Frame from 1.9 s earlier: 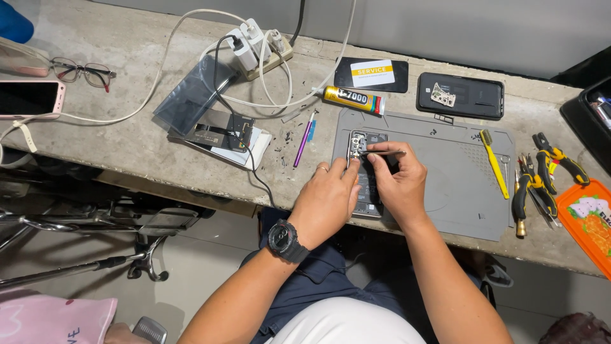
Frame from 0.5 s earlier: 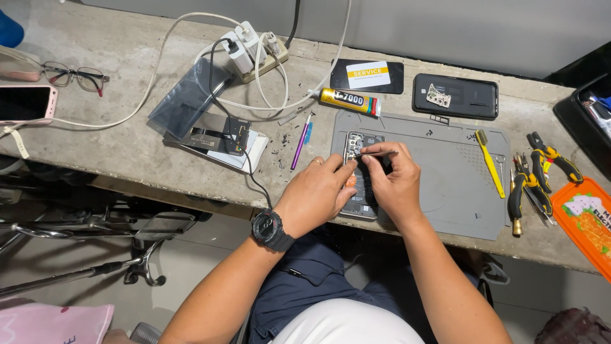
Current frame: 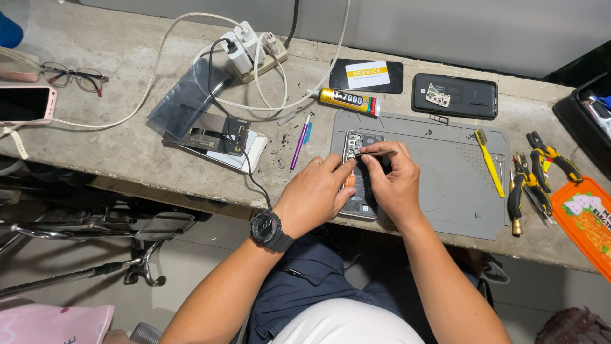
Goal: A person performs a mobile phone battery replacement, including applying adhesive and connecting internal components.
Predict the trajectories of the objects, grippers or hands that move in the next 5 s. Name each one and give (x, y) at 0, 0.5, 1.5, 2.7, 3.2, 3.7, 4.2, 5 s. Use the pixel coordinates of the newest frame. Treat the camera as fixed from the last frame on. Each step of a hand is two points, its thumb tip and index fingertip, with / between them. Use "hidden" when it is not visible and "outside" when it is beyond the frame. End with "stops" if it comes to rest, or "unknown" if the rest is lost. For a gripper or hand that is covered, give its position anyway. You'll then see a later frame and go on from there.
metal tweezers: (376, 154) (376, 154) (381, 153) (416, 159) (415, 160) (422, 167) stops
left hand: (352, 188)/(352, 163) (354, 190)/(351, 161) (354, 189)/(351, 162) (359, 184)/(355, 160) (336, 194)/(332, 180) (337, 203)/(335, 187) (349, 202)/(334, 186) (356, 196)/(346, 192)
right hand: (363, 155)/(366, 152) (364, 155)/(366, 151) (372, 152)/(374, 148) (405, 157)/(412, 153) (421, 169)/(420, 159) (393, 199)/(395, 184) (381, 205)/(385, 188) (382, 204)/(384, 188)

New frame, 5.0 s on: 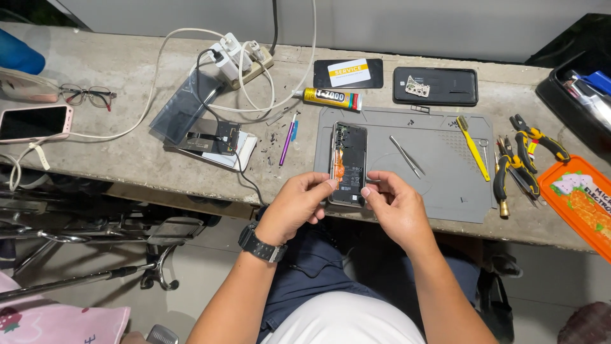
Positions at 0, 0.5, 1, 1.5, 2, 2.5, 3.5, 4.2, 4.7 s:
opened smartphone with exposed battery: (348, 164) (355, 161) (342, 162) (342, 151) (346, 154) stops
left hand: (336, 183)/(331, 182) (340, 163)/(349, 169) (331, 149)/(347, 152) (301, 148)/(350, 135) (307, 151)/(353, 139) (307, 150)/(353, 138) (309, 154)/(350, 139) (309, 152)/(349, 136) (360, 174)/(353, 147)
right hand: (365, 191)/(368, 177) (360, 193)/(362, 179) (350, 200)/(355, 180) (343, 199)/(354, 163) (350, 195)/(357, 161) (350, 191)/(349, 165) (349, 189)/(359, 159) (347, 191)/(360, 158) (344, 191)/(361, 158)

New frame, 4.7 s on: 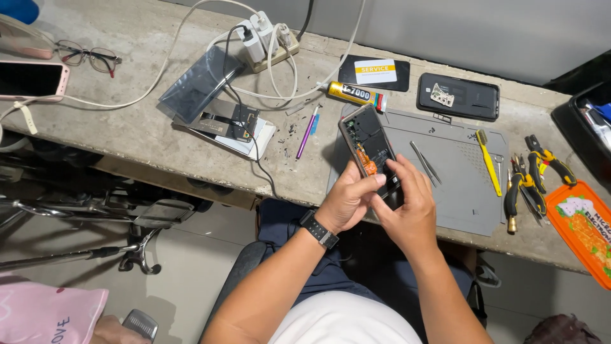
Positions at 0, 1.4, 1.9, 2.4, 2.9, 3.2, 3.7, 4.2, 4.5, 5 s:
opened smartphone with exposed battery: (370, 153) (377, 146) (383, 145) (386, 144) (394, 143) (392, 136) (389, 130) (392, 136) (401, 134) (404, 134)
left hand: (377, 176)/(372, 148) (379, 194)/(373, 139) (381, 197)/(376, 143) (384, 192)/(385, 145) (388, 182)/(391, 148) (390, 189)/(387, 143) (387, 186)/(378, 137) (376, 187)/(374, 146) (390, 192)/(389, 146) (387, 161)/(393, 146)
right hand: (365, 193)/(388, 161) (400, 188)/(396, 183) (402, 187)/(397, 185) (406, 184)/(403, 185) (411, 173)/(411, 176) (411, 175)/(412, 175) (416, 178)/(410, 167) (402, 184)/(401, 176) (410, 182)/(406, 173) (410, 180)/(404, 171)

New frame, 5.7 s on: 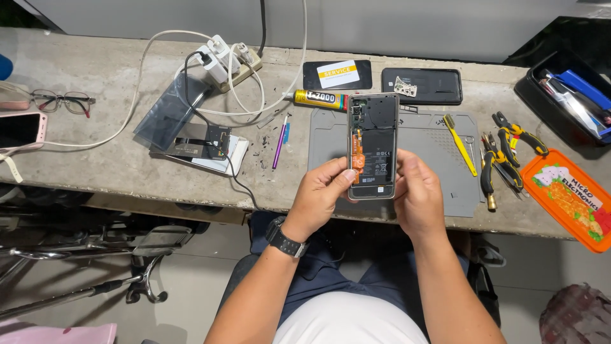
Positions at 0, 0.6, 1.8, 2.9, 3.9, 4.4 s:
opened smartphone with exposed battery: (372, 146) (347, 135) (373, 151) (359, 151) (362, 170) (366, 174)
left hand: (354, 169)/(360, 155) (329, 162)/(341, 152) (370, 176)/(365, 173) (338, 157)/(345, 162) (338, 162)/(343, 180) (344, 169)/(349, 184)
right hand: (412, 156)/(386, 148) (403, 164)/(400, 174) (392, 164)/(378, 159) (387, 168)/(377, 167) (388, 167)/(382, 175) (397, 157)/(386, 162)

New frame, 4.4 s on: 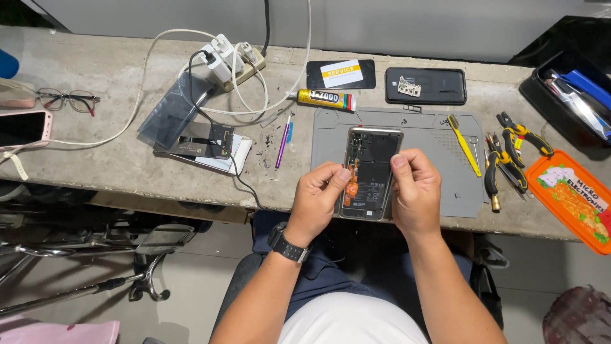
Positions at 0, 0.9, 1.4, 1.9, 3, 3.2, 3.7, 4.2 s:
opened smartphone with exposed battery: (369, 174) (344, 166) (340, 168) (337, 171) (361, 164) (367, 158) (343, 166) (338, 177)
left hand: (348, 168)/(353, 184) (325, 157)/(330, 149) (329, 164)/(330, 149) (333, 164)/(332, 159) (342, 170)/(343, 151) (351, 177)/(353, 155) (336, 178)/(343, 163) (329, 186)/(335, 176)
right hand: (401, 157)/(390, 162) (365, 168)/(364, 150) (359, 168)/(357, 155) (358, 172)/(356, 161) (403, 137)/(395, 129) (419, 132)/(409, 125) (361, 170)/(367, 144) (355, 174)/(351, 172)

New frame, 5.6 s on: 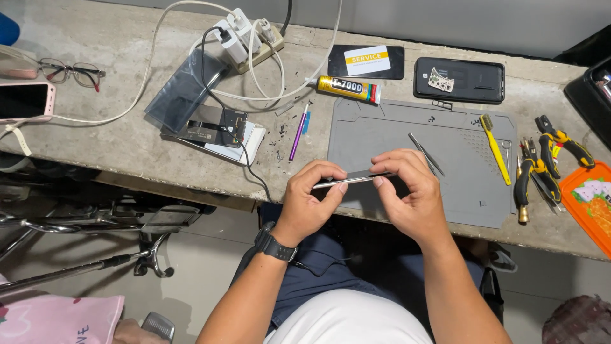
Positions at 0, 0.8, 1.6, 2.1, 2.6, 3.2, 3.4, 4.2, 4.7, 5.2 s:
opened smartphone with exposed battery: (353, 178) (351, 182) (349, 178) (357, 179) (364, 179) (368, 181) (368, 181) (364, 182) (361, 180) (370, 174)
left hand: (345, 183)/(345, 178) (345, 184)/(345, 182) (339, 182)/(337, 176) (352, 183)/(348, 181) (352, 184)/(350, 184) (355, 188)/(352, 189) (355, 190)/(352, 190) (353, 188)/(352, 188) (353, 184)/(351, 184) (346, 176)/(346, 170)
right hand: (375, 175)/(371, 172) (356, 179)/(357, 182) (364, 183)/(361, 163) (379, 178)/(375, 174) (381, 182)/(380, 170) (390, 182)/(390, 182) (392, 184)/(389, 183) (379, 184)/(380, 184) (375, 179)/(376, 181) (399, 163)/(396, 148)

